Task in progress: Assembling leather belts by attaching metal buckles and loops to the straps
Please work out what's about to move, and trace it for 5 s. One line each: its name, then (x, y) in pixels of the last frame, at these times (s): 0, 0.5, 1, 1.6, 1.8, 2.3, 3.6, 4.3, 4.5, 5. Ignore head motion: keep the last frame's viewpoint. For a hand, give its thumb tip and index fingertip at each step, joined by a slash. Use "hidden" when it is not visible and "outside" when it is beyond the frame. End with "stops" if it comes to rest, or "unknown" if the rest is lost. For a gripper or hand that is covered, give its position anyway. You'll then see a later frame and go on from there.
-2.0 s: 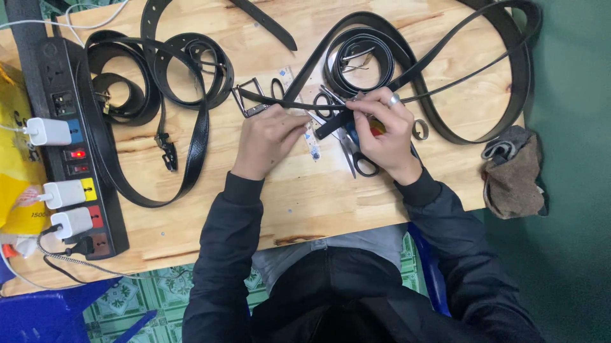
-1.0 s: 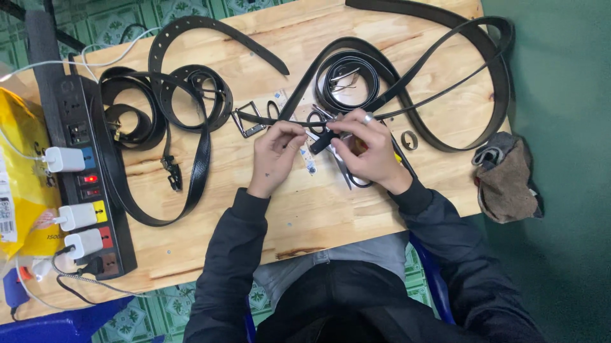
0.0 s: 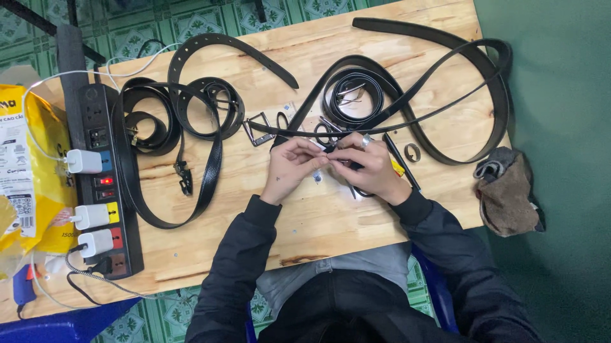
long black leather strap: (428, 73) (425, 75) (429, 73) (429, 71) (429, 72) (429, 72) (424, 76) (416, 79) (407, 87) (404, 103)
left hand: (328, 161)/(321, 148) (331, 161)/(327, 153) (325, 155)/(321, 149) (328, 158)/(319, 150) (329, 160)/(319, 153) (329, 159)/(319, 152) (326, 157)/(320, 146) (325, 157)/(320, 143) (325, 157)/(320, 142) (235, 221)/(226, 212)
right hand: (329, 157)/(330, 158) (329, 155)/(329, 158) (330, 159)/(344, 154) (323, 164)/(321, 147) (323, 168)/(321, 152) (324, 169)/(321, 154) (319, 169)/(317, 150) (318, 172)/(317, 151) (322, 172)/(319, 151) (316, 180)/(319, 151)

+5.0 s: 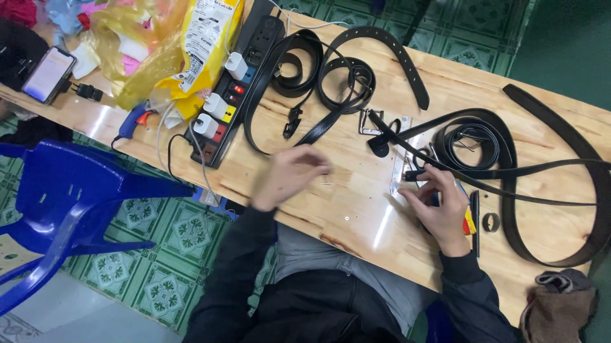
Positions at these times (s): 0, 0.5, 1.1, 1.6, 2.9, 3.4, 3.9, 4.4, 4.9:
long black leather strap: (535, 170) (540, 166) (544, 166) (546, 162) (548, 164) (550, 164) (551, 164) (562, 165) (574, 165)
black belt with silver clasp buckle: (254, 101) (254, 101) (269, 96) (275, 88) stops
small H-shaped metal piece: hidden hidden hidden (269, 122) (257, 124) stops
left hand: (330, 174)/(329, 163) (244, 157)/(246, 154) (273, 123)/(276, 120) (268, 122)/(269, 123) (252, 126)/(257, 117) (253, 124)/(256, 117) (253, 123)/(254, 118) (289, 130)/(294, 125) (402, 141)/(421, 127)
right hand: (403, 188)/(426, 165) (403, 183)/(423, 161) (404, 185)/(418, 164) (404, 184)/(412, 168) (406, 184)/(408, 174) (408, 183)/(409, 174) (408, 185)/(408, 178) (415, 184)/(414, 178) (426, 183)/(425, 181)

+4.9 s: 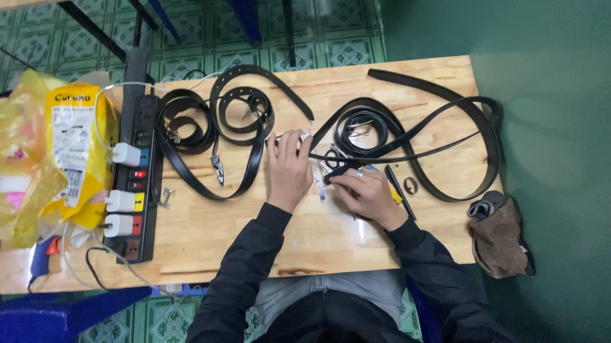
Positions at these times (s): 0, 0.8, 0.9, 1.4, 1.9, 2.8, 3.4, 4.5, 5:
rectangular metal pin buckle: (276, 145) (276, 141) (276, 140) (280, 141) (283, 142) (277, 143) (276, 139) (278, 134) (342, 174)
left hand: (302, 155)/(309, 137) (289, 154)/(296, 138) (286, 153)/(296, 138) (280, 149)/(286, 142) (285, 147)/(296, 148) (279, 151)/(284, 141) (278, 145)/(286, 134) (278, 140)/(287, 135) (331, 181)/(335, 182)
right hand: (335, 182)/(333, 182) (336, 177)/(335, 176) (336, 177)/(334, 176) (337, 177)/(335, 177) (340, 176)/(337, 177) (341, 175)/(338, 176) (340, 175)/(337, 176) (340, 175)/(337, 176) (334, 181)/(338, 155)

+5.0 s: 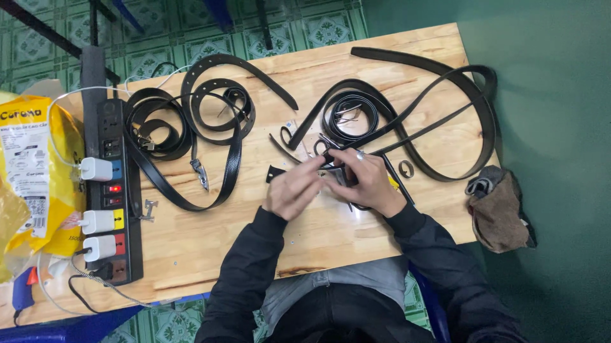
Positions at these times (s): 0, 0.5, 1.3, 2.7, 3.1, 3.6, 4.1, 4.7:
left hand: (323, 181)/(328, 181) (339, 195)/(345, 197) (318, 154)/(321, 149) (333, 165)/(330, 163) (330, 165)/(329, 165) (337, 169)/(329, 162) stops
right hand: (326, 178)/(328, 150) (334, 174)/(335, 147) (336, 164)/(349, 136) (331, 172)/(333, 149) (329, 175)/(333, 150) (333, 170)/(332, 150) (333, 170)/(329, 152) (329, 175)/(327, 154)

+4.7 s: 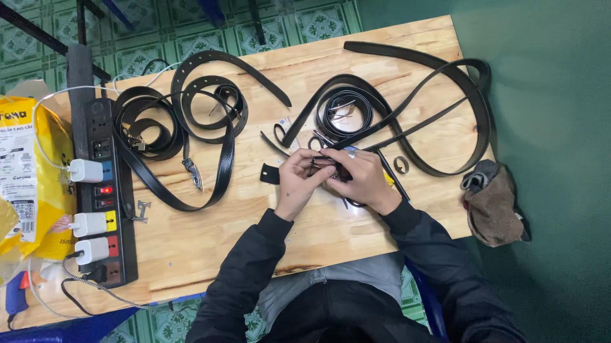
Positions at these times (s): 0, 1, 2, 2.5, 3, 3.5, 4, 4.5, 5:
left hand: (333, 168)/(323, 156) (334, 168)/(326, 162) (321, 158)/(315, 150) (317, 155)/(290, 129) (322, 156)/(318, 148) (315, 154)/(302, 146) (311, 151)/(299, 152) (318, 156)/(312, 152) (312, 152)/(308, 145)
right hand: (323, 172)/(320, 151) (323, 172)/(321, 151) (321, 174)/(324, 149) (324, 167)/(329, 139) (327, 163)/(332, 138) (324, 170)/(326, 144) stops

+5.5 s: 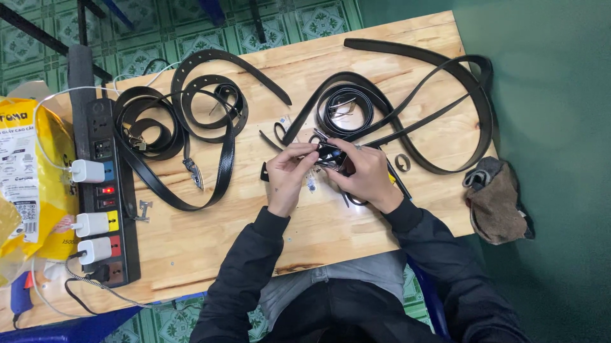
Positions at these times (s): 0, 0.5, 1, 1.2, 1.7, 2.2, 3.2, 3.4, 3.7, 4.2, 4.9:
rectangular metal pin buckle: (328, 155) (329, 160) (329, 160) (328, 160) (329, 161) (326, 161) (323, 161) (324, 161) (324, 161) (316, 157) (317, 162)
left hand: (319, 153)/(314, 147) (323, 158)/(322, 154) (320, 156)/(310, 144) (322, 156)/(315, 143) (326, 159)/(320, 144) (331, 164)/(325, 146) (334, 169)/(321, 137) (338, 170)/(319, 133) (337, 171)/(321, 134) (325, 159)/(317, 143) (325, 159)/(315, 143)
right hand: (326, 167)/(328, 141) (325, 170)/(326, 143) (323, 170)/(324, 144) (324, 170)/(324, 146) (323, 170)/(324, 146) (325, 170)/(323, 146) (327, 171)/(322, 152) (327, 171)/(324, 153) (324, 172)/(322, 153) (326, 166)/(323, 149) (334, 159)/(327, 157)

